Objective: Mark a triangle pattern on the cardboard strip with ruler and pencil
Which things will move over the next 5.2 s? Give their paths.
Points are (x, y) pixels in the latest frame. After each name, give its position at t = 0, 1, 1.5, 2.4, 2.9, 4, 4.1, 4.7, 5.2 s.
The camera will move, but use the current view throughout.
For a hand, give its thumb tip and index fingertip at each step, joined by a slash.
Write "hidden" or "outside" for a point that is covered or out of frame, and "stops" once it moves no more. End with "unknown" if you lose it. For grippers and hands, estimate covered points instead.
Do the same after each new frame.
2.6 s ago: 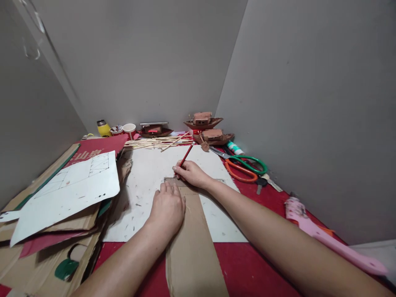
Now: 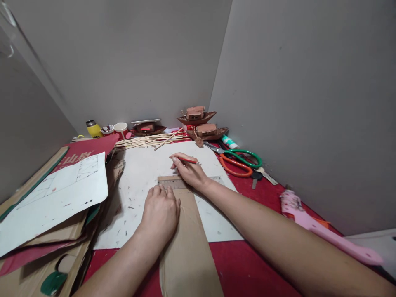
red pencil: (186, 160) (180, 159) (190, 152) (193, 152) (193, 161) (213, 193) (209, 194) (209, 195) (213, 191)
clear plastic ruler: (184, 184) (183, 185) (186, 184) (185, 180) (185, 181) (189, 187) (185, 189) (188, 191) (188, 186)
left hand: (177, 199)/(170, 190) (177, 199)/(170, 189) (177, 199)/(169, 188) (178, 198)/(170, 183) (176, 198)/(169, 187) (162, 176)/(161, 173) (162, 177)/(161, 173) (164, 180)/(162, 180) (161, 184)/(164, 181)
right hand: (172, 158)/(170, 162) (166, 168)/(171, 173) (173, 155)/(175, 162) (177, 151)/(175, 157) (178, 155)/(175, 158) (197, 187)/(195, 184) (196, 188)/(193, 184) (197, 194)/(191, 180) (201, 188)/(194, 180)

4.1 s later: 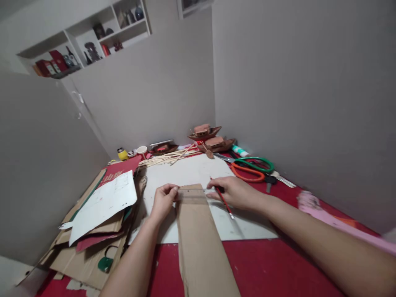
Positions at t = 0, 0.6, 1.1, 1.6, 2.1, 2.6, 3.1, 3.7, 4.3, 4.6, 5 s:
red pencil: (222, 199) (224, 201) (227, 197) (227, 201) (239, 183) (217, 197) (219, 196) (226, 186) (226, 189) (225, 189) (220, 209)
clear plastic ruler: (200, 196) (203, 198) (203, 194) (204, 194) (195, 178) (184, 169) (158, 190) (187, 192) (187, 194) stops
left hand: (179, 186)/(178, 184) (181, 189)/(180, 190) (179, 193)/(182, 190) (180, 195)/(184, 193) (185, 189)/(187, 195) (202, 195)/(200, 200) (191, 186)/(188, 193) (188, 185)/(184, 192) (189, 188)/(184, 192) stops
right hand: (209, 193)/(207, 191) (211, 199)/(206, 188) (215, 195)/(208, 188) (215, 197)/(211, 193) (217, 172)/(212, 172) (193, 190)/(198, 194) (200, 189)/(198, 192) (208, 178)/(206, 183) (207, 180)/(206, 185) (206, 183)/(205, 185) (208, 200)/(198, 200)

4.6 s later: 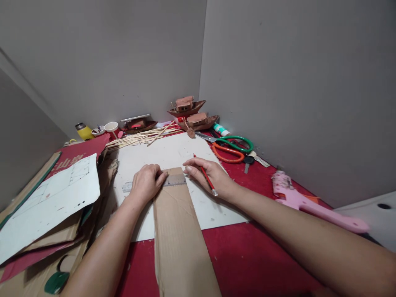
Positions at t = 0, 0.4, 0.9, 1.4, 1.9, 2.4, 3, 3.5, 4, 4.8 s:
red pencil: (205, 175) (198, 195) (197, 197) (197, 197) (197, 198) (229, 174) (195, 186) stops
left hand: (165, 174)/(161, 178) (165, 175)/(160, 180) (158, 185)/(154, 180) (151, 187)/(152, 180) (163, 185)/(163, 180) stops
right hand: (186, 168)/(183, 171) (186, 186)/(175, 187) (185, 187)/(174, 186) (184, 188)/(173, 186) (183, 188)/(172, 186) (196, 159)/(184, 158) (174, 189)/(176, 190) stops

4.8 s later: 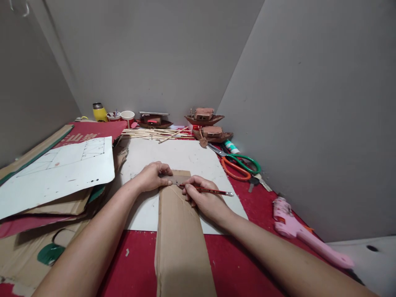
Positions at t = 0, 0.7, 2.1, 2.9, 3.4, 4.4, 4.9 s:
red pencil: (205, 190) (206, 188) (245, 172) (244, 169) (239, 171) (220, 177) (213, 181)
left hand: (170, 183)/(171, 178) (170, 183)/(171, 178) (174, 176)/(175, 179) stops
right hand: (184, 186)/(183, 188) (184, 184)/(185, 188) (218, 159)/(213, 157) (219, 159)/(214, 168) (213, 164)/(212, 170) (195, 181)/(199, 183) (191, 183)/(194, 187)

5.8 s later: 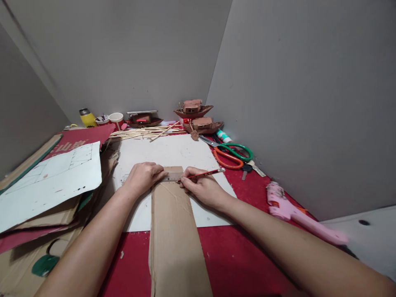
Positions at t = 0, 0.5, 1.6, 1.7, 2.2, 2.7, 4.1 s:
red pencil: (201, 176) (202, 175) (208, 205) (191, 244) (189, 249) (198, 253) (216, 176)
clear plastic ruler: (165, 177) (165, 176) (162, 171) (161, 171) (158, 172) (154, 173) (155, 176)
long brown cardboard strip: (174, 226) (174, 226) (174, 226) (174, 226) (182, 219) (188, 223) (188, 225)
left hand: (166, 172)/(161, 175) (166, 173)/(162, 175) (161, 166)/(157, 170) (160, 165)/(157, 170) (158, 163)/(152, 173) (155, 163)/(147, 173) (157, 166)/(148, 175)
right hand: (181, 180)/(183, 185) (181, 179)/(184, 184) (180, 194)/(169, 193) (168, 235)/(154, 231) (167, 249)/(159, 245) (173, 247)/(164, 244) (194, 160)/(188, 156)

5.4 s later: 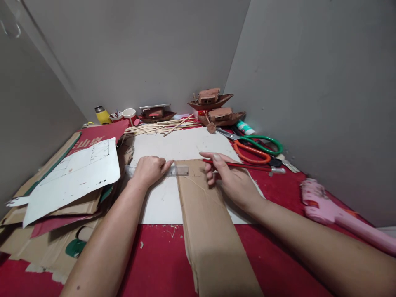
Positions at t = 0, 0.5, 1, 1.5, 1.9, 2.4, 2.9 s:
red pencil: (241, 165) (220, 171) (216, 171) stops
right hand: (212, 153)/(200, 155) (197, 173)/(198, 175) (196, 173)/(196, 176) stops

